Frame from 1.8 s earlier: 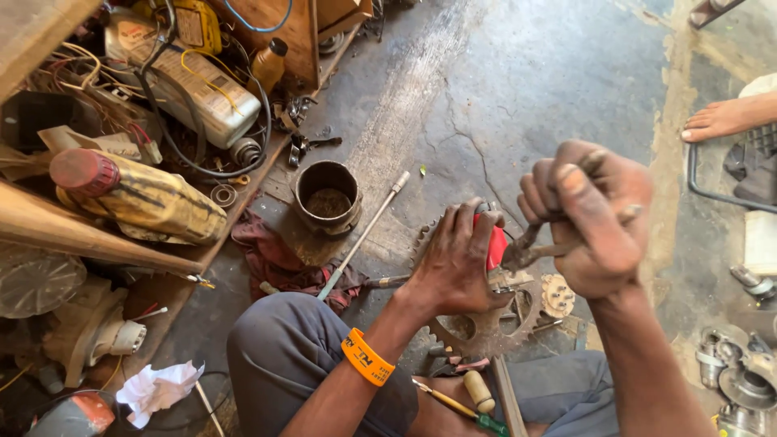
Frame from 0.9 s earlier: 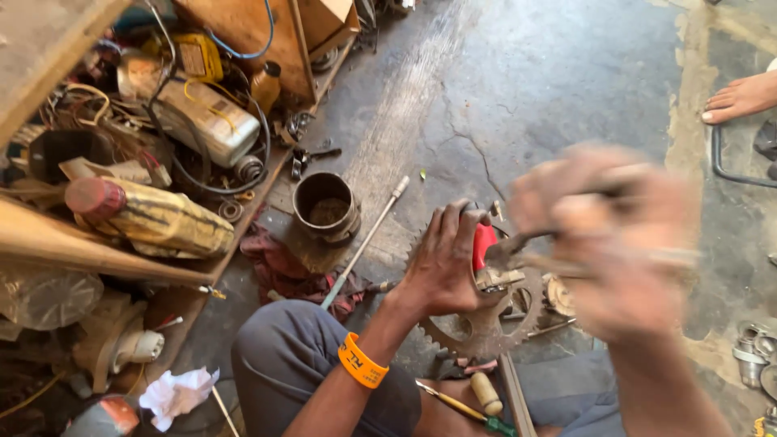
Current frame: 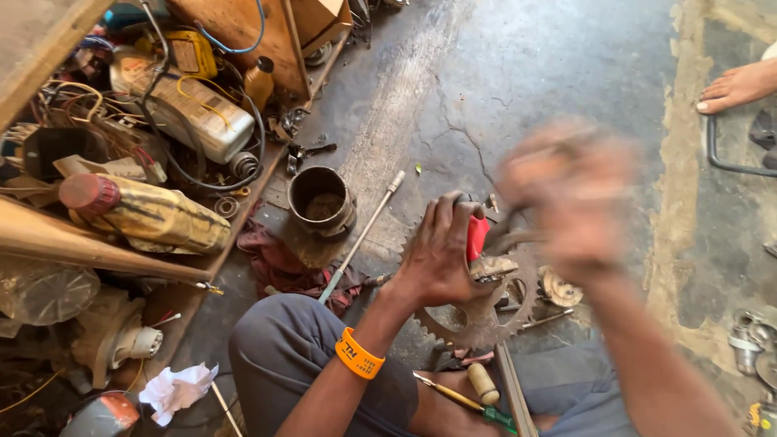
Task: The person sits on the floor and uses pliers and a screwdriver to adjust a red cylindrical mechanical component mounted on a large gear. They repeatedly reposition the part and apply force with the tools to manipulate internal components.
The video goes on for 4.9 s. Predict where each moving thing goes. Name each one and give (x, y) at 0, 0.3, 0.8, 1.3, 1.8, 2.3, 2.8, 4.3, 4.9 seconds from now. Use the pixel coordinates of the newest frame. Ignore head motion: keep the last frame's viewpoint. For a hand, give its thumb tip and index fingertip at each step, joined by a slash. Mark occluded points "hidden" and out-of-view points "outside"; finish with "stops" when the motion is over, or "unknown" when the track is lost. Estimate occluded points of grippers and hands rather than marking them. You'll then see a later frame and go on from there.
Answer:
red cylindrical motor with metal end flange: (477, 240) (477, 238) (473, 241) (466, 235) (459, 228) (463, 229) (465, 229) (491, 259) (475, 239)
rusty bare metal pliers: (540, 221) (581, 215) (521, 229) (595, 336) (548, 327) (547, 330) (544, 328) (560, 362) (620, 327)
left hand: (498, 287)/(475, 211) (500, 283)/(473, 209) (494, 287)/(470, 210) (489, 279)/(460, 208) (479, 277)/(462, 216) (473, 280)/(464, 235) (475, 279)/(467, 229) (495, 308)/(493, 223) (490, 284)/(473, 199)
right hand: (558, 179)/(565, 200) (584, 142)/(587, 185) (504, 164)/(528, 179) (671, 275)/(647, 295) (594, 269)/(575, 294) (586, 276)/(572, 302) (583, 272)/(569, 298) (591, 288)/(582, 308) (724, 323)/(695, 324)

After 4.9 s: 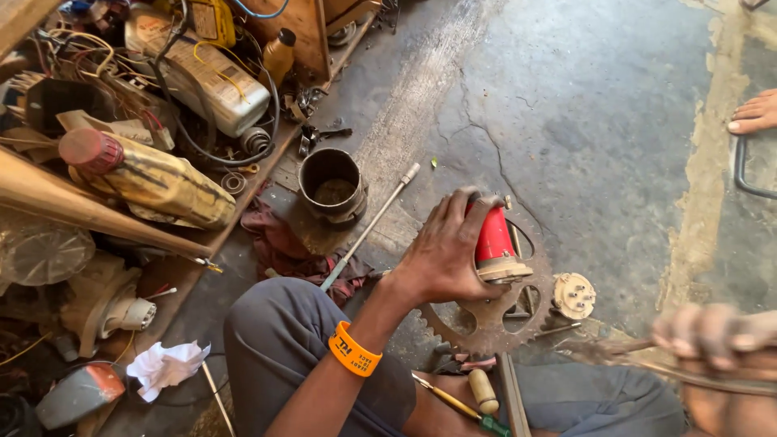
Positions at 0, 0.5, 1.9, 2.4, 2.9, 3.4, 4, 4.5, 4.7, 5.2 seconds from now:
red cylindrical motor with metal end flange: (493, 240) (498, 237) (504, 241) (501, 247) (493, 263) (493, 263) (493, 263) (493, 263) (493, 263) (491, 234)
rusty bare metal pliers: (649, 356) (665, 346) (561, 356) stops
screwdriver with green handle and yellow shaft: (466, 409) (466, 409) (486, 422) outside outside outside outside outside (538, 414) (544, 377)
left hand: (504, 290)/(497, 196) (510, 285)/(501, 195) (513, 294)/(512, 202) (515, 311)/(522, 205) (456, 399)/(480, 405) (362, 398)/(375, 413) outside outside (499, 349)/(519, 253) (505, 290)/(512, 234)
right hand: (772, 366)/(735, 363) (760, 280)/(751, 314) outside outside outside outside outside outside outside/(540, 436) (555, 428)/(561, 406)

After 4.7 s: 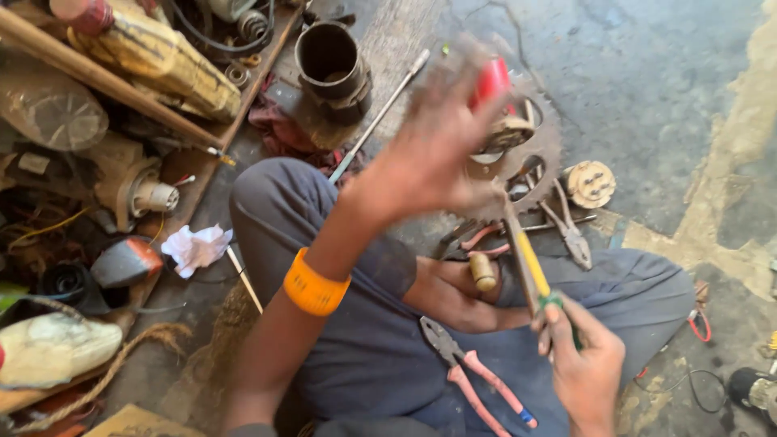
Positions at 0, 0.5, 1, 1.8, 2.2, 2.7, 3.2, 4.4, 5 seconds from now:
red cylindrical motor with metal end flange: (495, 100) (494, 101) (492, 102) (492, 101) (493, 101) (494, 105) (491, 107) (484, 114) (502, 108)
screwdriver with green handle and yellow shaft: (539, 279) (545, 245) (529, 243) (530, 243) (529, 244) (538, 244) (532, 247) (565, 294) (564, 272)
left hand: (497, 198)/(515, 93) (509, 162)/(517, 103) (510, 156)/(515, 104) (513, 155)/(515, 103) (511, 161)/(516, 106) (509, 162)/(516, 106) (507, 161)/(513, 115) (489, 170)/(503, 110) (502, 168)/(504, 79)
right hand: (548, 313)/(540, 297) (553, 285)/(561, 269) (549, 275)/(518, 270) (538, 279)/(524, 271) (541, 274)/(519, 276) (535, 278)/(546, 266) (546, 280)/(533, 264) (565, 332)/(566, 302) (567, 310)/(569, 281)

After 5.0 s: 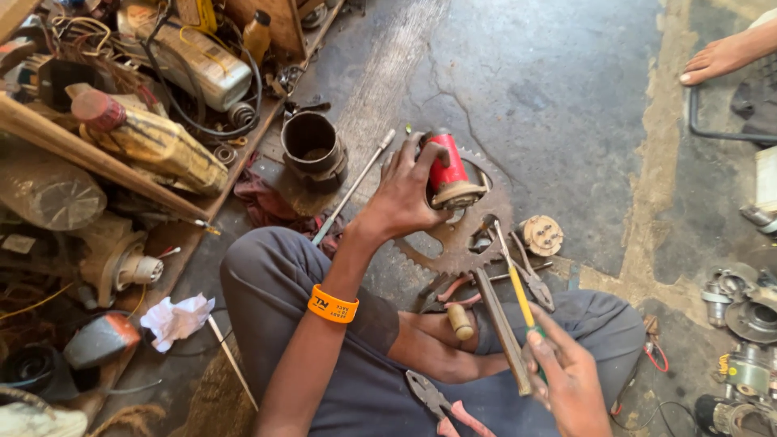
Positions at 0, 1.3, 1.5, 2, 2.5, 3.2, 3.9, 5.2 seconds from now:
red cylindrical motor with metal end flange: (447, 170) (439, 166) (438, 164) (438, 159) (442, 168) (442, 182) (430, 168) (432, 166)
screwdriver with green handle and yellow shaft: (523, 303) (498, 272) (493, 265) (492, 272) (502, 298) (509, 330) (504, 285) (491, 273)
left hand: (455, 218)/(445, 147) (453, 214)/(458, 183) (445, 210)/(458, 185) (448, 209)/(458, 184) (465, 209)/(462, 159) (450, 213)/(450, 166) (448, 218)/(440, 152) (455, 211)/(457, 180)
right hand: (532, 338)/(530, 311) (508, 310)/(514, 293) (503, 302)/(512, 278) (509, 310)/(499, 296) (513, 330)/(501, 313) (521, 362)/(507, 341) (515, 321)/(517, 293) (499, 310)/(512, 297)

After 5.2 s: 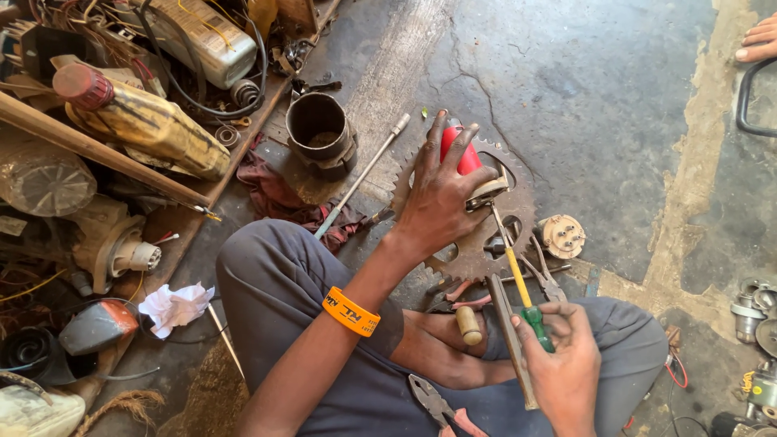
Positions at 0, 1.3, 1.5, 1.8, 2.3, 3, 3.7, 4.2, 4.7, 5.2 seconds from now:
red cylindrical motor with metal end flange: (466, 160) (469, 157) (465, 156) (462, 155) (463, 158) (474, 158) (478, 163) (487, 160) (490, 156) (486, 153)
rusty bare metal pliers: (546, 277) (546, 277) (546, 277) (546, 277) (546, 277) (546, 277) (622, 279) (706, 282) (623, 158) (514, 124)
screwdriver with green handle and yellow shaft: (521, 285) (527, 269) (523, 266) (522, 264) (520, 274) (464, 365) (459, 328) stops
left hand: (486, 211)/(493, 178) (488, 164)/(472, 126) (479, 162)/(466, 124) (477, 163)/(464, 125) (484, 162)/(464, 122) (483, 212)/(454, 106) (494, 219)/(450, 110) (489, 223)/(469, 111) (503, 221)/(474, 99) (500, 215)/(475, 104)
right hand: (521, 322)/(537, 309) (534, 307)/(547, 285) (536, 313)/(544, 292) (539, 315)/(536, 298) (533, 310)/(525, 293) (490, 409)/(494, 375) (534, 260)/(546, 247) (708, 285)/(722, 265) (756, 49)/(739, 134) (595, 19)/(567, 84)

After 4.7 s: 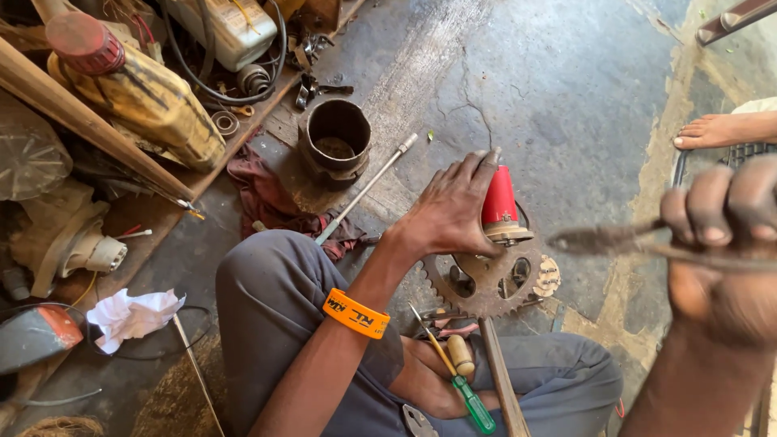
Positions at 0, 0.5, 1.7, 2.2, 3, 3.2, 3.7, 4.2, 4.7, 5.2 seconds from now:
red cylindrical motor with metal end flange: (499, 202) (495, 198) (491, 203) (494, 206) (489, 198) (494, 203) (487, 215) (484, 207) (475, 206) (493, 219)
rusty bare metal pliers: (643, 242) (568, 194) (586, 206) (630, 220) (634, 210) (581, 206) (632, 229) (609, 307) (486, 332) (476, 332)
left hand: (500, 266)/(494, 144) (497, 259)/(493, 149) (490, 258)/(488, 151) (486, 263)/(489, 157) (484, 256)/(486, 151) (489, 256)/(487, 153) (485, 260)/(487, 155) (483, 261)/(488, 149) (468, 254)/(487, 225) (510, 269)/(507, 191)
right hand: outside/(747, 246) (683, 127)/(624, 169) (687, 168)/(641, 173) (754, 197)/(679, 201) (744, 180)/(674, 196) (650, 163)/(622, 182) (726, 187)/(680, 211) (730, 317)/(683, 314) (533, 283)/(517, 297) (509, 284)/(489, 276)

